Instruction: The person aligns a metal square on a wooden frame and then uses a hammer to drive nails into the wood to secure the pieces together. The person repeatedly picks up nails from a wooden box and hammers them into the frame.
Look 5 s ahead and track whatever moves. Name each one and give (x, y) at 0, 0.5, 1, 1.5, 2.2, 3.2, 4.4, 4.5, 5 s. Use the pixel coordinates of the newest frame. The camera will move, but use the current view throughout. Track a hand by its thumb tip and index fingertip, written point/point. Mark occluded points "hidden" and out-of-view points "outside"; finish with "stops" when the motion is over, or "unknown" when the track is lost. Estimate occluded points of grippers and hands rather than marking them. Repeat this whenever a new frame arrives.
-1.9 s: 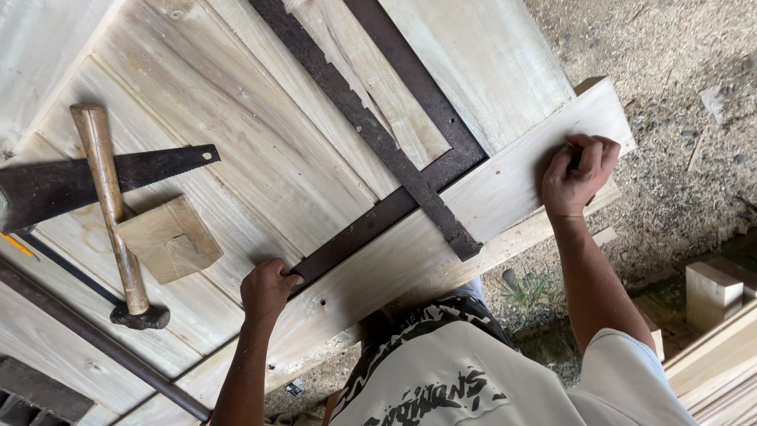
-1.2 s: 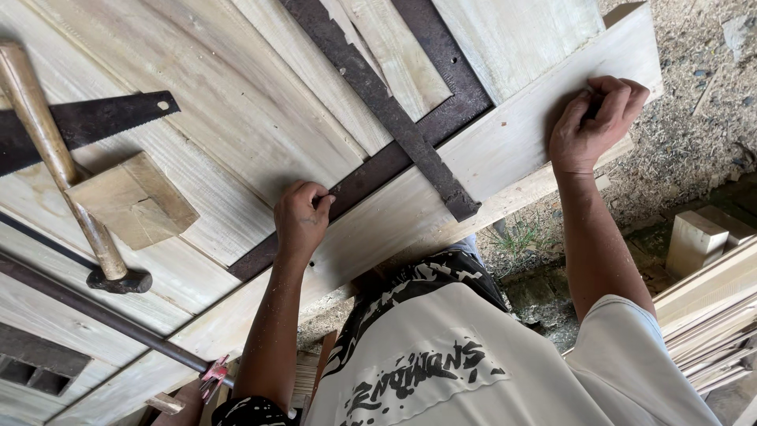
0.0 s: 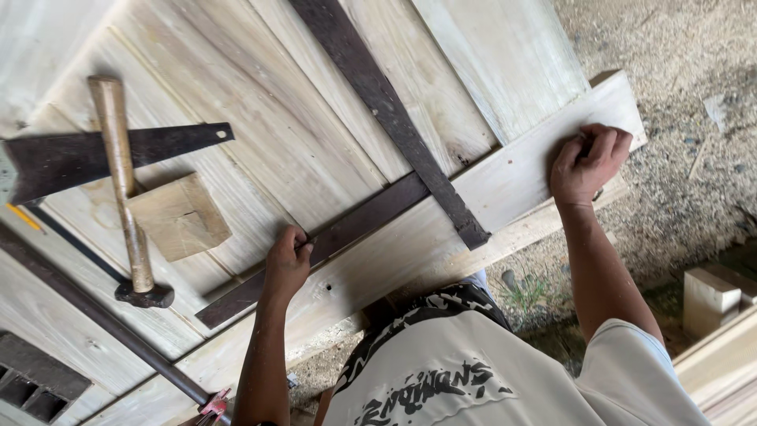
metal framing square with yellow label: (361, 221) (303, 273) (79, 330) (68, 144) outside outside stops
left hand: (313, 243)/(305, 236) (278, 311)/(252, 305) outside (75, 217)/(23, 190) (133, 46)/outside outside (170, 12)/outside (165, 6)/outside (162, 10)/outside
right hand: (584, 145)/(586, 133) (586, 145)/(587, 134) (355, 212)/(347, 144) (313, 174)/(323, 145) (374, 120)/(373, 92) (433, 79)/(442, 52) (429, 70)/(434, 45) (426, 68)/(430, 44) (424, 65)/(428, 41)

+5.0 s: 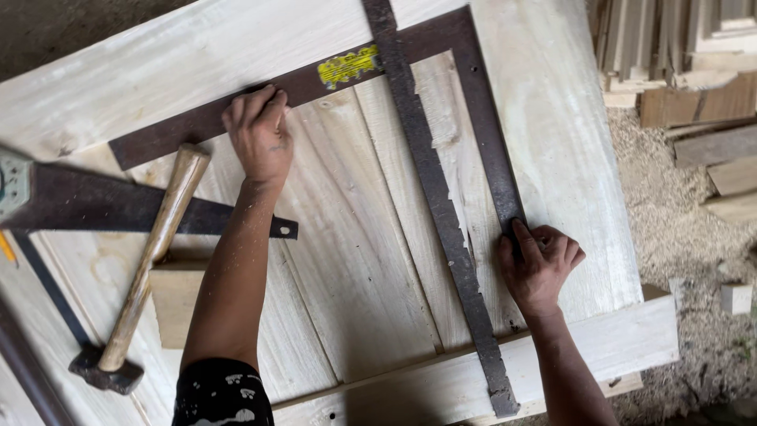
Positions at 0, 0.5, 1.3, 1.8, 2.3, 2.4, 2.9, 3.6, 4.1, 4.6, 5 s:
metal framing square with yellow label: (350, 67) (358, 63) (351, 64) (358, 62) (352, 63) (357, 65) (358, 63) (242, 74) (250, 114) (194, 55) (21, 213)
left hand: (284, 108)/(283, 92) (294, 113)/(294, 89) (296, 107)/(294, 96) (309, 102)/(320, 75) (310, 98)/(310, 77) (313, 92)/(317, 71) (314, 86)/(307, 69) (175, 83)/(166, 45) (233, 158)/(235, 91) (191, 87)/(174, 36) (46, 246)/outside
right hand: (507, 237)/(519, 221) (515, 211)/(529, 204) (491, 171)/(497, 161) (486, 162)/(498, 149) (491, 161)/(499, 145) (488, 160)/(497, 146) (498, 166)/(506, 161) (481, 193)/(490, 173) (477, 192)/(489, 173) (486, 196)/(495, 178) (524, 181)/(502, 171)

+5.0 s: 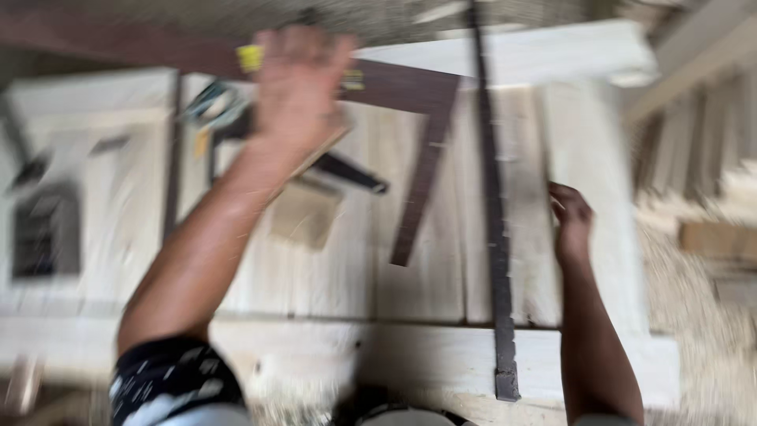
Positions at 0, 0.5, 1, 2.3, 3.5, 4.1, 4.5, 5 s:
metal framing square with yellow label: (337, 78) (208, 390) outside outside outside hidden hidden hidden
left hand: (327, 101)/(338, 60) outside outside outside outside outside outside outside
right hand: (566, 192)/(551, 188) (396, 411)/(382, 416) outside outside outside outside outside outside

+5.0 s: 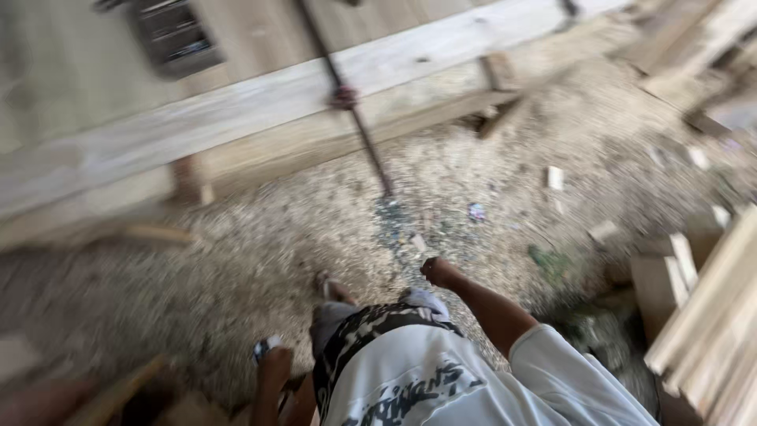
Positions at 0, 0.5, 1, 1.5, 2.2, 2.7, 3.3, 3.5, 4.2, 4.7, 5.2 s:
left hand: (297, 345)/(289, 358) (252, 345)/(258, 359) (133, 376)/(151, 383) outside outside outside outside outside outside outside outside
right hand: (417, 269)/(418, 269) (294, 256)/(297, 257) (88, 224)/(95, 214) outside outside outside outside outside outside outside outside

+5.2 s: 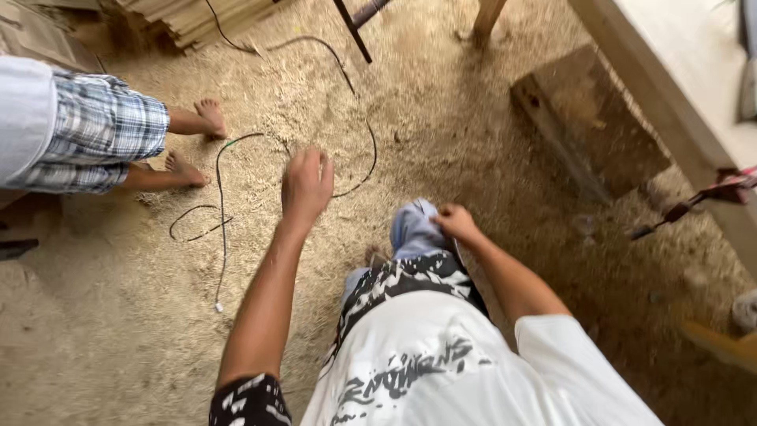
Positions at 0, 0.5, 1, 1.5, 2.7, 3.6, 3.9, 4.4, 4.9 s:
rusty bar clamp crank handle: (352, 30) outside outside outside outside (319, 22) (327, 42) (324, 37) (336, 78)
left hand: (328, 164)/(322, 166) outside outside outside outside (354, 55)/(365, 56) (356, 73)/(360, 72) (351, 54)/(359, 57) (344, 52)/(351, 54)
right hand: (431, 217)/(438, 218) (354, 64)/(368, 41) (341, 54)/(346, 55) (354, 48)/(356, 52) (346, 43)/(351, 45) outside outside outside (319, 32)/(307, 33)

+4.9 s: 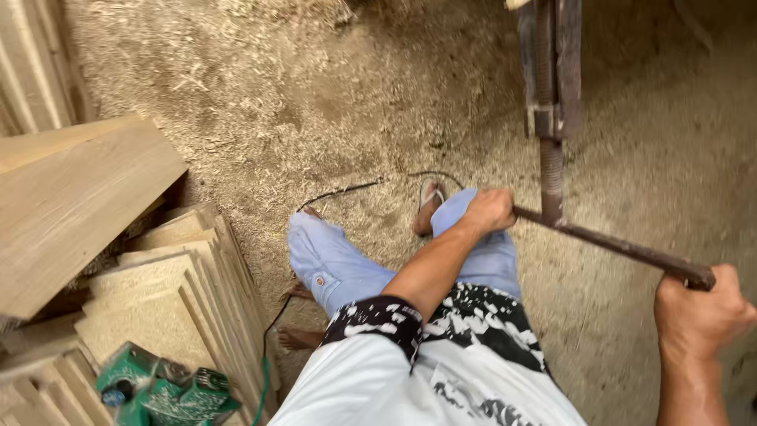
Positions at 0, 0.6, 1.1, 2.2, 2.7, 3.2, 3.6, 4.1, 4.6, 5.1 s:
rusty bar clamp crank handle: (609, 244) (537, 223) (530, 220) (537, 214) (569, 206) (599, 185) hidden hidden hidden hidden
left hand: (510, 213)/(505, 204) (487, 257)/(474, 254) (521, 271)/(495, 269) (564, 235)/(508, 264) (563, 240)/(524, 258) unknown
right hand: (688, 278)/(688, 293) (613, 198)/(613, 202) (596, 192)/(601, 187) (551, 192)/(560, 163) (690, 157)/(683, 126) (732, 226)/(719, 218) outside outside outside outside

